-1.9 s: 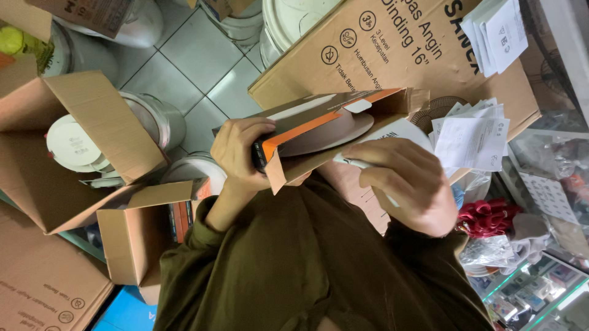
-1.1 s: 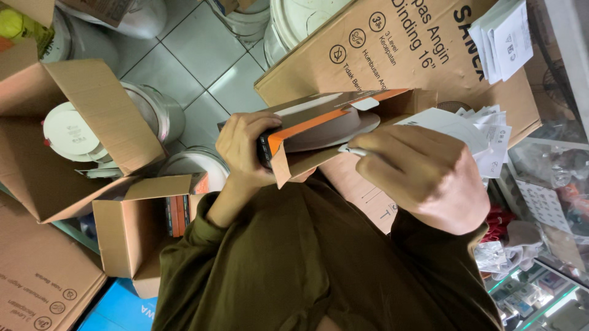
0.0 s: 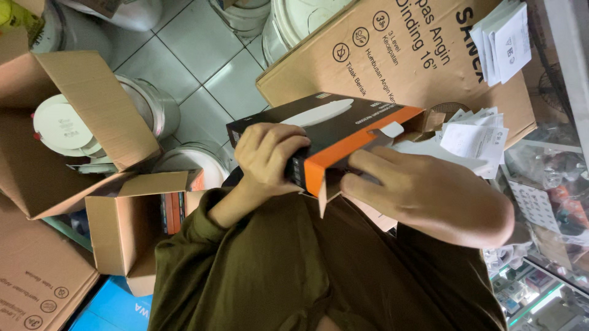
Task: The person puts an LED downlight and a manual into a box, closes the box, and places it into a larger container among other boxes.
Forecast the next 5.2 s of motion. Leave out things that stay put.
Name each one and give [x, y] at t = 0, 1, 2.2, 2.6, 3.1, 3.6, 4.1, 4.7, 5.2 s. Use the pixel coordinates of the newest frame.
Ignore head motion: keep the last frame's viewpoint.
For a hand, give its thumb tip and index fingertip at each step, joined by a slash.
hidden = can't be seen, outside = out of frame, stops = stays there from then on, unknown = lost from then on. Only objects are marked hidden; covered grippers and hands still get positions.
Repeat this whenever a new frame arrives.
black and orange LED downlight box: [322, 138] [338, 127] [329, 117] [323, 124] [331, 124] [325, 126] [326, 119] stops
white folded paper manual: [423, 152] [348, 140] [324, 111] [323, 119] hidden hidden hidden hidden hidden
round white LED downlight: hidden [333, 125] [318, 101] [315, 109] hidden hidden hidden hidden hidden
left hand: [319, 177]/[300, 138] [312, 150]/[274, 116] [295, 188]/[245, 121] [295, 178]/[255, 117] [278, 129]/[269, 121] [277, 121]/[270, 132] [278, 109]/[265, 117] [284, 102]/[262, 117] [283, 102]/[260, 98]
right hand: [386, 187]/[356, 179] [352, 162]/[344, 150] [404, 147]/[413, 67] [389, 168]/[397, 93] [407, 109]/[394, 100] [402, 99]/[393, 105] [393, 90]/[393, 94] [388, 86]/[400, 96] [368, 101]/[375, 84]

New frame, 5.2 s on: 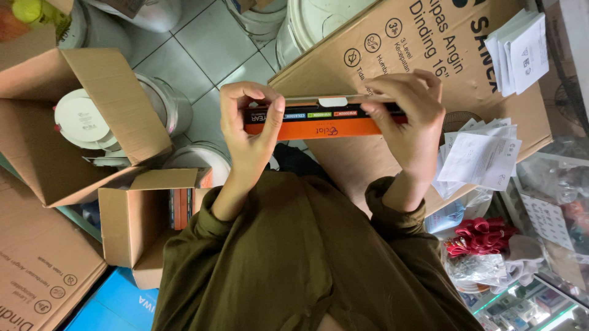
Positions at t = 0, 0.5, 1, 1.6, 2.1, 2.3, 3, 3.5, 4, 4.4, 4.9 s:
black and orange LED downlight box: [324, 118] [308, 153] [307, 158] [242, 247] [156, 284] [157, 256] [172, 231] [173, 230] [174, 230] [166, 227] [166, 227]
left hand: [281, 101]/[258, 96] [260, 117]/[259, 111] [266, 126]/[260, 114] [207, 213]/[200, 211] [141, 285]/[144, 287] [158, 260]/[151, 261] [152, 239]/[138, 237] [149, 234]/[130, 258] [153, 234]/[143, 246] [172, 225]/[159, 228] [209, 303]/[206, 292]
right hand: [365, 102]/[373, 85] [328, 160]/[342, 154] [323, 160]/[343, 157] [278, 236]/[281, 222] [182, 258]/[155, 262] [172, 239]/[151, 247] [194, 205]/[182, 208] [203, 204]/[185, 205] [210, 212]/[188, 203] [203, 227]/[191, 218] [246, 291]/[238, 290]

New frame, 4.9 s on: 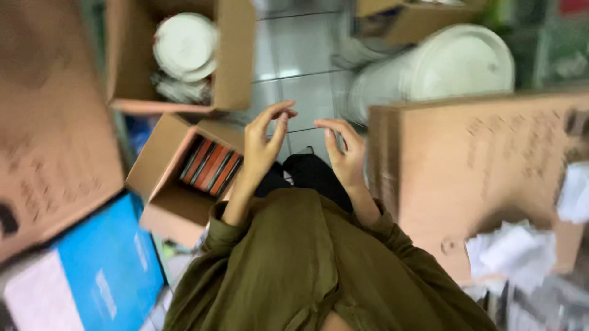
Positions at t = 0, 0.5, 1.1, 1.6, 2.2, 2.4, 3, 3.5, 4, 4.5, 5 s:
black and orange LED downlight box: hidden hidden hidden hidden hidden hidden hidden hidden [383, 162] [382, 166] [400, 173]
stack of flattened black and orange boxes: hidden outside outside outside [448, 178] [445, 180] [458, 185] [447, 178] [458, 186] [448, 184] [438, 178]
left hand: [287, 114]/[291, 101] [402, 241]/[413, 241] [488, 186]/[494, 193] [423, 163]/[427, 161] [397, 167]/[417, 162] [402, 164]/[409, 163] [428, 163]/[432, 159] [403, 150]/[412, 150] [387, 151]/[391, 149] [376, 155]/[374, 155] [394, 162]/[393, 161]
right hand: [329, 129]/[322, 122] [405, 260]/[406, 256] [476, 207]/[484, 203] [472, 188]/[480, 183] [445, 175]/[451, 172] [443, 176]/[446, 181] [413, 183]/[429, 176] [414, 184]/[424, 173] [431, 184]/[440, 180] [426, 184]/[436, 179] [419, 190]/[418, 180]

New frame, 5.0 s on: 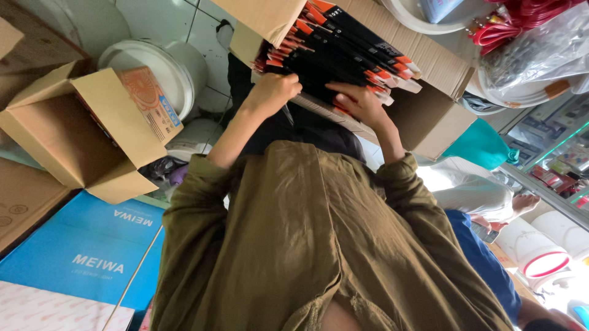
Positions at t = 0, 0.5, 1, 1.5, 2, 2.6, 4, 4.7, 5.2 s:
black and orange LED downlight box: [315, 90] [312, 84] [313, 66] [318, 56] [308, 51] [324, 38] outside outside outside
left hand: [293, 92]/[291, 93] [249, 63]/[249, 64] [183, 47]/[189, 44] [235, 81]/[204, 46] [222, 101]/[221, 108] [241, 112]/[215, 66] outside outside outside
right hand: [335, 95]/[326, 82] [380, 133]/[376, 97] [345, 125]/[339, 109] [365, 83]/[364, 69] [397, 56]/[414, 33] [419, 52]/outside outside outside outside

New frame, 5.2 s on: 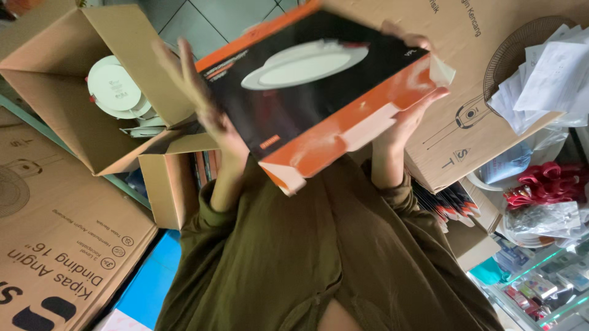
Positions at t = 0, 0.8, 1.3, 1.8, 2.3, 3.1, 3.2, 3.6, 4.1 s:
black and orange LED downlight box: [313, 92] [319, 141] [310, 150] [317, 146] [314, 143] [314, 147] [312, 135] [301, 125] [298, 120]
left hand: [204, 98]/[180, 46] [277, 186]/[218, 137] [269, 180]/[245, 153] [287, 181]/[261, 159] [256, 154]/[251, 129] [272, 164]/[254, 153] [272, 163]/[249, 154] [267, 161]/[246, 155] [266, 157]/[256, 150]
right hand: [443, 97]/[419, 63] [370, 160]/[374, 124] [364, 177]/[372, 119] [391, 135]/[368, 125] [384, 132]/[371, 117] [394, 143]/[396, 120] [382, 130]/[394, 99] [351, 139]/[372, 102] [345, 137]/[366, 100]

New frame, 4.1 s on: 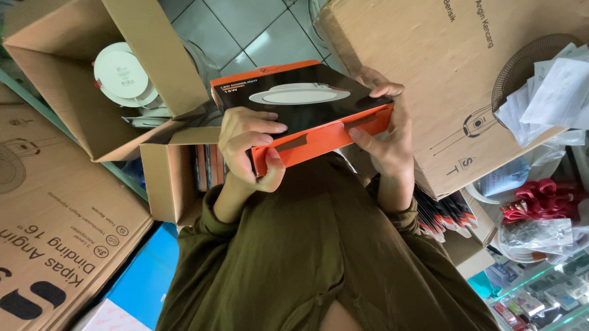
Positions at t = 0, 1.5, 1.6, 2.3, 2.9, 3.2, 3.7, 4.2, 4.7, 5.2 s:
black and orange LED downlight box: [306, 110] [294, 105] [294, 105] [299, 114] [297, 78] [333, 104] [308, 100] [291, 89] [288, 90] [267, 90]
left hand: [270, 146]/[263, 136] [277, 165]/[257, 161] [275, 166]/[255, 160] [250, 177]/[245, 132] [249, 116]/[232, 59] [278, 154]/[269, 103] [267, 138]/[232, 72] [193, 117]/[207, 77] [209, 128]/[184, 78] [249, 111]/[200, 89]
right hand: [350, 132]/[374, 96] [375, 120]/[373, 101] [378, 123]/[375, 99] [353, 167]/[378, 121] [364, 165]/[375, 127] [388, 128]/[398, 94] [352, 104]/[372, 86] [354, 96]/[354, 65] [386, 79]/[344, 54] [347, 90]/[359, 89]

